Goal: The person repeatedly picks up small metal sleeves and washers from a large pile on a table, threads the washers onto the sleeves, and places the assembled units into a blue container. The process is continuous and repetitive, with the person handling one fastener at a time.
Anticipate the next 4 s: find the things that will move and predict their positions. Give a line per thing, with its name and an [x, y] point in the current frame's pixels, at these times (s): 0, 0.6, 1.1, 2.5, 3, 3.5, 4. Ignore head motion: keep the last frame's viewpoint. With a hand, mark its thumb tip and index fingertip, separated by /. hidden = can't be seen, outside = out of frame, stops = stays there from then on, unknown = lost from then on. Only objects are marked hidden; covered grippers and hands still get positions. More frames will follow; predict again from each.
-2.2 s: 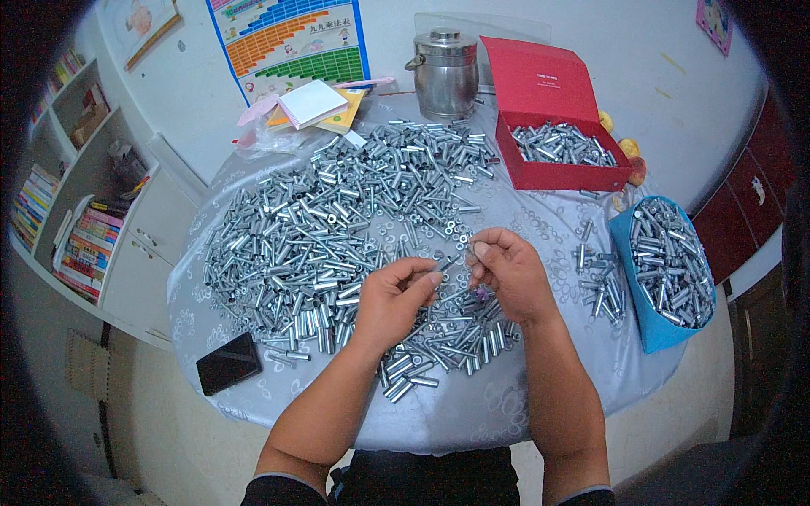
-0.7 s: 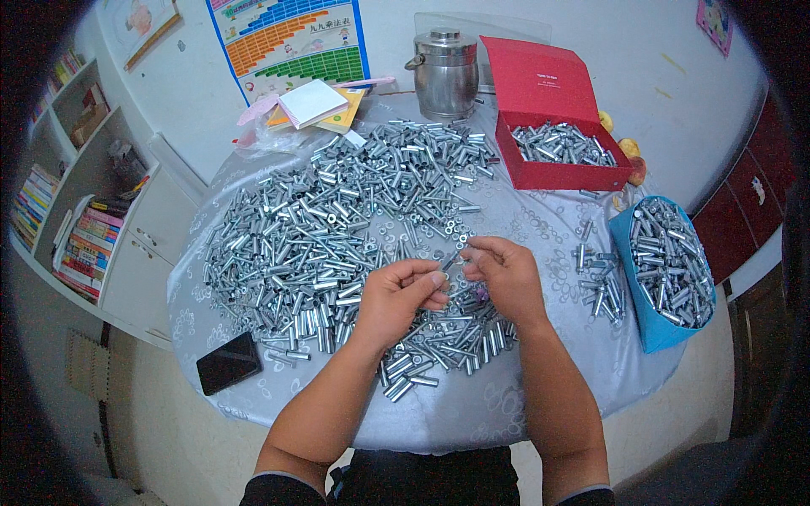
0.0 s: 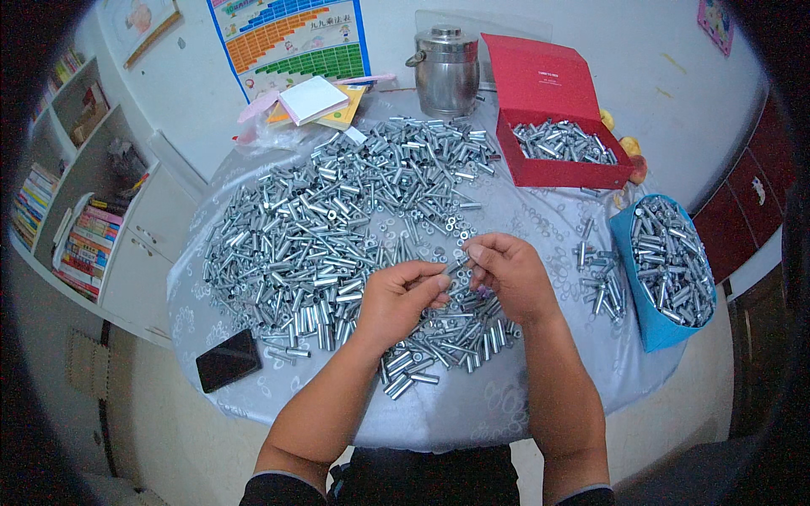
right hand: [475, 251]/[465, 251] [473, 246]/[461, 250] [471, 248]/[461, 250] [475, 242]/[467, 249] [469, 252]/[464, 255] [465, 258]/[468, 263] [468, 254]/[474, 272]

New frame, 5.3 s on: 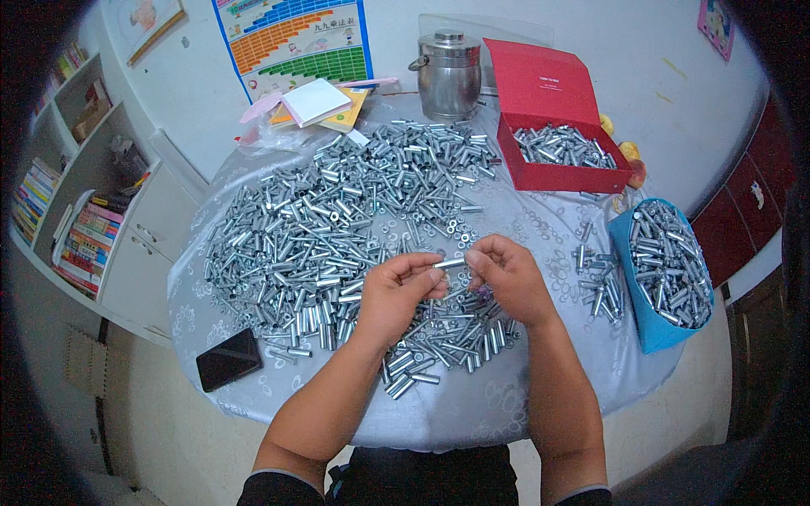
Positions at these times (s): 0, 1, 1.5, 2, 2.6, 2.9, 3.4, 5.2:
silver sleeve anchor bolt: [451, 263] [448, 264] [461, 278] [495, 301] [552, 341] [591, 348] [604, 341] [691, 228]
silver sleeve anchor bolt: hidden hidden [572, 387] [572, 387] [572, 387] [572, 387] [583, 329] [648, 209]
left hand: [437, 268]/[441, 261] [434, 270]/[437, 259] [443, 275]/[450, 269] [486, 304]/[490, 293] [540, 344]/[544, 332] [560, 380]/[569, 364] [569, 335]/[571, 323] [647, 206]/[641, 206]
right hand: [472, 256]/[471, 259] [464, 257]/[462, 258] [479, 276]/[477, 276] [515, 303]/[510, 300] [572, 348]/[567, 343] [606, 355]/[601, 353] [613, 354]/[612, 349] [696, 229]/[695, 234]

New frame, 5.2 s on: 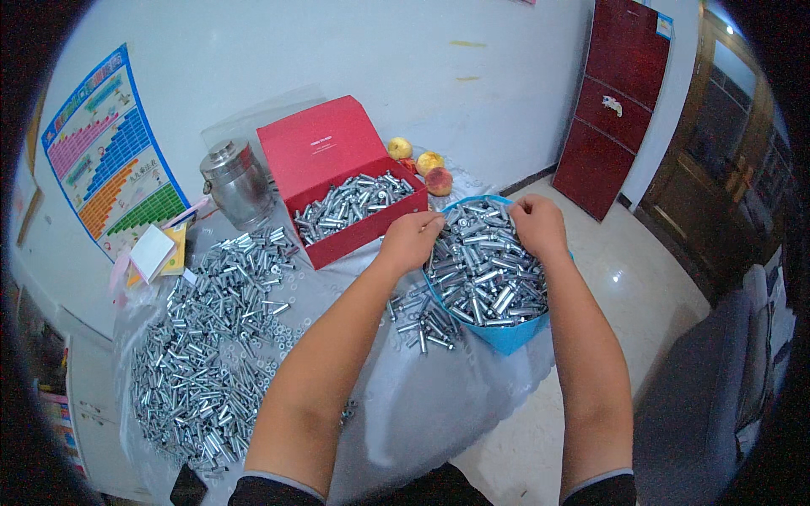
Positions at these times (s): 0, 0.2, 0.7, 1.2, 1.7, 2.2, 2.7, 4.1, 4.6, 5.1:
left hand: [441, 221]/[441, 220] [395, 240]/[397, 238] [253, 357]/[259, 349] [228, 378]/[226, 370] [237, 382]/[234, 376] [247, 382]/[243, 379] [217, 362]/[218, 357] [233, 372]/[240, 366] [245, 374]/[252, 367] [251, 375]/[246, 364]
right hand: [513, 207]/[517, 210] [464, 220]/[470, 220] [298, 330]/[305, 328] [282, 357]/[287, 352] [282, 374]/[284, 368] [290, 376]/[292, 365] [288, 373]/[292, 364] [264, 389]/[260, 377] [275, 369]/[279, 362] [307, 342]/[308, 336]

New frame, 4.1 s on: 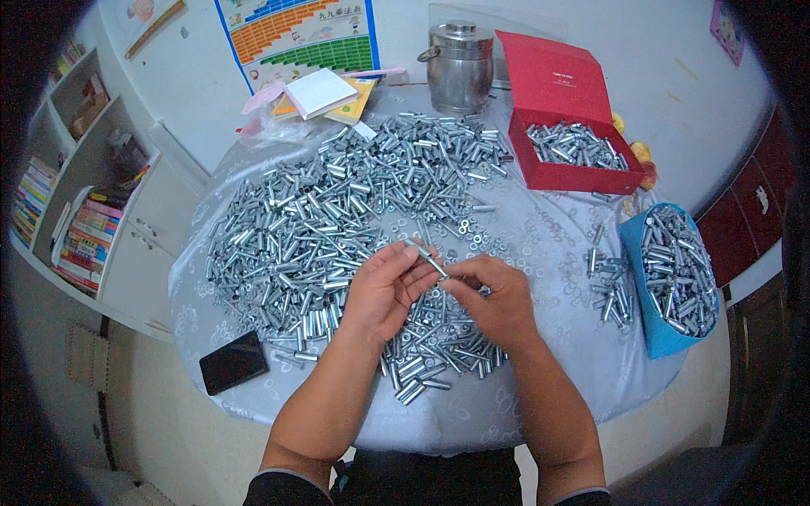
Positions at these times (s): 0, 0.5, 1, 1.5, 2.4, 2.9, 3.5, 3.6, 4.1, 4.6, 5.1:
silver sleeve anchor bolt: [428, 258] [428, 259] [424, 251] [433, 252] [436, 252] [435, 253] [455, 266] [455, 265] [454, 263] [459, 259] [448, 250]
left hand: [409, 250]/[420, 247] [427, 259]/[436, 255] [426, 263]/[422, 247] [428, 267]/[427, 252] [430, 267]/[430, 254] [432, 268]/[430, 254] [441, 281]/[441, 267] [441, 281]/[443, 267] [442, 280]/[445, 267] [439, 267]/[445, 260] [431, 260]/[437, 253]
right hand: [448, 287]/[449, 271] [470, 269]/[478, 263] [501, 256]/[504, 250] [473, 263]/[477, 251] [475, 259]/[481, 258] [476, 262]/[482, 252] [477, 250]/[473, 253] [477, 250]/[472, 253] [472, 261]/[469, 254] [476, 255]/[473, 252] [484, 274]/[483, 270]

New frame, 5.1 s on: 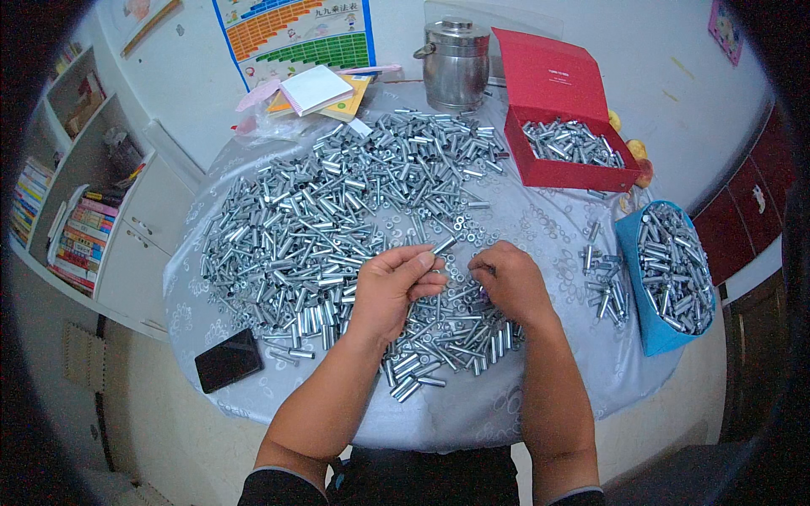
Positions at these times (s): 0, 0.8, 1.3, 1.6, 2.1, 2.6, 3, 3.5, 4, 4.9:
silver sleeve anchor bolt: [443, 247] [456, 257] [456, 255] [458, 256] [453, 254] [442, 246] [446, 247] [446, 250] [452, 251] [455, 259]
right hand: [479, 271]/[478, 267] [490, 237]/[484, 241] [483, 239]/[475, 242] [480, 240]/[472, 242] [474, 246]/[468, 244] [479, 261]/[483, 254] [476, 257]/[483, 251] [475, 253]/[481, 243] [476, 247]/[468, 235] [477, 249]/[473, 257]

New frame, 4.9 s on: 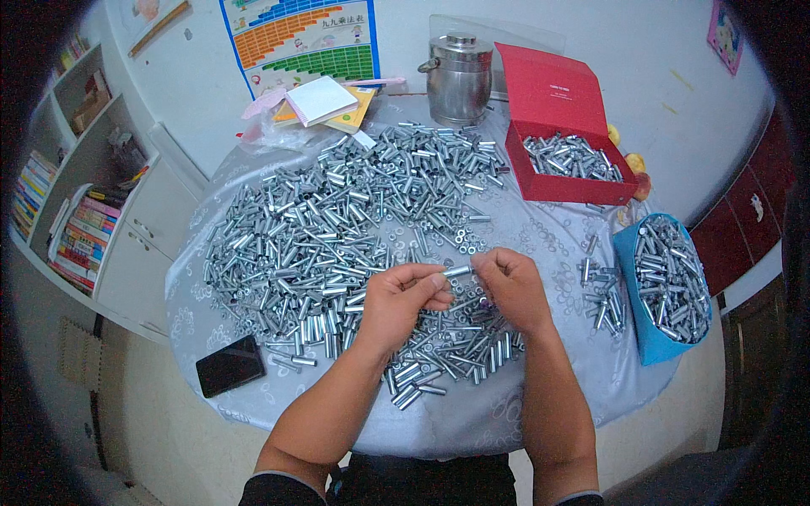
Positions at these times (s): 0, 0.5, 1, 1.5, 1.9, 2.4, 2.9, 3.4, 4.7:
silver sleeve anchor bolt: [457, 271] [457, 270] [457, 270] [455, 272] [457, 273] [454, 275] [452, 273] [481, 286] [671, 310]
left hand: [440, 278]/[444, 271] [439, 278]/[444, 271] [440, 278]/[445, 271] [439, 279]/[443, 270] [440, 283]/[442, 270] [441, 283]/[441, 268] [439, 281]/[440, 266] [466, 291]/[471, 278] [663, 304]/[662, 299]
right hand: [479, 262]/[474, 270] [478, 260]/[476, 275] [479, 256]/[477, 280] [472, 266]/[471, 272] [477, 263]/[475, 276] [475, 264]/[475, 280] [472, 268]/[473, 285] [503, 280]/[498, 285] [680, 320]/[676, 317]

